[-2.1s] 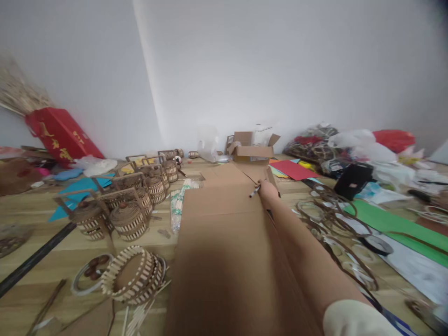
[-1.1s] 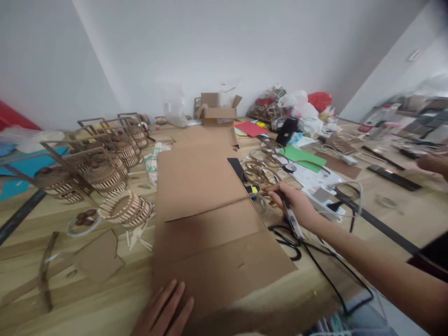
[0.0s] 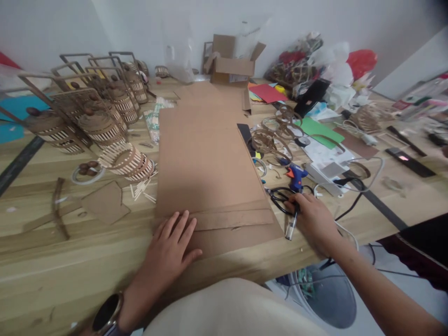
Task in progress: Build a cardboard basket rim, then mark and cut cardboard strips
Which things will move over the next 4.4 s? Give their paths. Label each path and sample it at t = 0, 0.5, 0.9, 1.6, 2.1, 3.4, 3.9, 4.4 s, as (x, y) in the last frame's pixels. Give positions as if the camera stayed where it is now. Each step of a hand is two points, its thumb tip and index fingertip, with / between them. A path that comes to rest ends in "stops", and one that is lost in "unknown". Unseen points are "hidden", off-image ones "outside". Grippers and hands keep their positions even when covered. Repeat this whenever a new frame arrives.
narrow cardboard strip: (218, 220) (219, 225) (222, 234) (215, 226) (219, 226) (213, 226) stops
black and clear pen: (292, 222) (285, 229) (283, 234) (281, 242) (281, 241) (291, 228) (387, 201) (300, 217)
left hand: (200, 248)/(195, 220) (186, 245)/(195, 238) (188, 251)/(197, 246) (182, 245)/(193, 235) (165, 244)/(173, 237) (152, 238)/(183, 233) stops
right hand: (287, 202)/(288, 205) (270, 217)/(272, 215) unknown

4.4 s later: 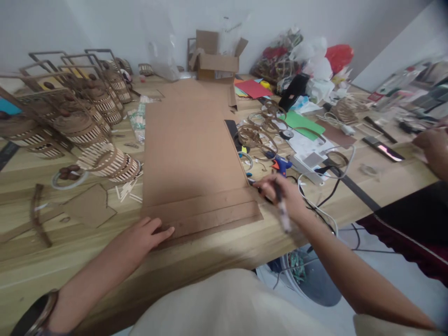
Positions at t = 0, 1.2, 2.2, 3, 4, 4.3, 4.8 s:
narrow cardboard strip: (205, 220) (202, 222) (229, 214) (206, 221) (204, 222) stops
black and clear pen: (281, 205) (267, 222) stops
left hand: (142, 235)/(174, 230) (138, 246)/(171, 233) (209, 224)/(221, 222) (161, 237)/(172, 234) (143, 240)/(155, 240) stops
right hand: (262, 187)/(262, 185) (255, 215)/(254, 217) (259, 212)/(258, 214) (257, 215)/(257, 216) stops

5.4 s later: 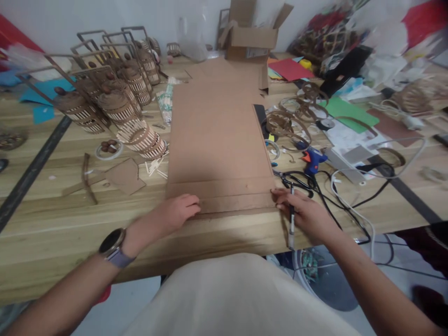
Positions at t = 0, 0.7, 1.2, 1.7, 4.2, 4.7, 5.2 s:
narrow cardboard strip: (222, 203) (253, 201) (257, 200) (258, 201) (216, 208) (215, 209) (237, 206)
black and clear pen: (291, 217) (290, 217) (292, 218) (293, 219) (287, 226) (289, 223) (316, 227)
left hand: (190, 209)/(199, 214) (230, 198)/(249, 205) (238, 202)/(246, 206) (235, 204)/(247, 207) (230, 201)/(269, 204) (242, 204)/(267, 205) (229, 200)/(273, 204)
right hand: (280, 204)/(278, 209) (281, 204)/(278, 209) (281, 205)/(278, 204) (280, 205)/(279, 205) (259, 216)/(262, 219) (263, 213)/(263, 216) (287, 213)/(288, 217)

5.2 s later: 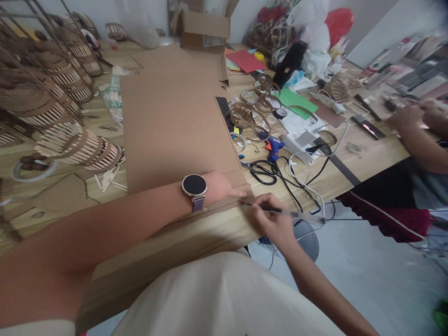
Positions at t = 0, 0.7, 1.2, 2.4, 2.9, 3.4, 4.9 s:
narrow cardboard strip: (211, 204) (212, 205) (212, 204) (194, 208) (208, 202) (213, 198) (198, 207)
black and clear pen: (280, 211) (273, 207) (262, 219) (266, 223) (212, 231) (231, 221) (187, 228)
right hand: (256, 203)/(257, 207) (247, 202)/(247, 205) (253, 194)/(246, 192) (235, 203)/(226, 198) (192, 226)/(191, 228) (210, 216)/(210, 221) (156, 236)/(148, 239)

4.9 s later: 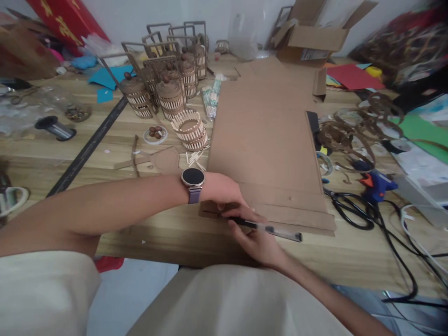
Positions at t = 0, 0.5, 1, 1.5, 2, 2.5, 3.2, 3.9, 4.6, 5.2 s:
narrow cardboard strip: (270, 213) (266, 213) (264, 213) (249, 205) (243, 198) (247, 202) (246, 201) (244, 200) (253, 199) (253, 201)
black and clear pen: (262, 228) (240, 229) (326, 236) (275, 224) (263, 223) (263, 226) (261, 228) (261, 229) (239, 229) (234, 227)
right hand: (230, 220)/(222, 219) (218, 219)/(213, 220) (285, 225)/(280, 229) (262, 215)/(256, 211) (252, 214)/(246, 210) (254, 215)/(247, 214) (253, 215)/(246, 216) (253, 216)/(245, 217) (213, 219)/(210, 218) (211, 218)/(209, 219)

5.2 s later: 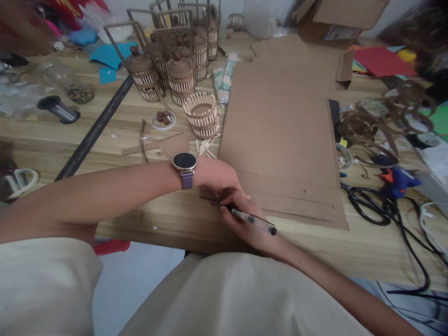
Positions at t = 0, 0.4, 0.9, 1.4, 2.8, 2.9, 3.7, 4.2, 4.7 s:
narrow cardboard strip: (266, 192) (265, 191) (266, 192) (268, 191) (276, 168) (279, 166) (275, 164) stops
black and clear pen: (249, 217) (254, 221) (347, 223) (323, 227) (405, 157) (430, 160) outside stops
left hand: (228, 194)/(242, 202) (220, 191)/(244, 203) (217, 190)/(248, 199) (217, 192)/(247, 199) (250, 228)/(255, 223) (253, 224)/(257, 220) unknown
right hand: (224, 208)/(222, 209) (225, 209)/(223, 210) (281, 211)/(282, 220) (251, 210)/(248, 213) (304, 158)/(302, 150) (319, 158)/(309, 151) (328, 153)/(316, 152) (361, 154)/(359, 151) (349, 153)/(345, 145)

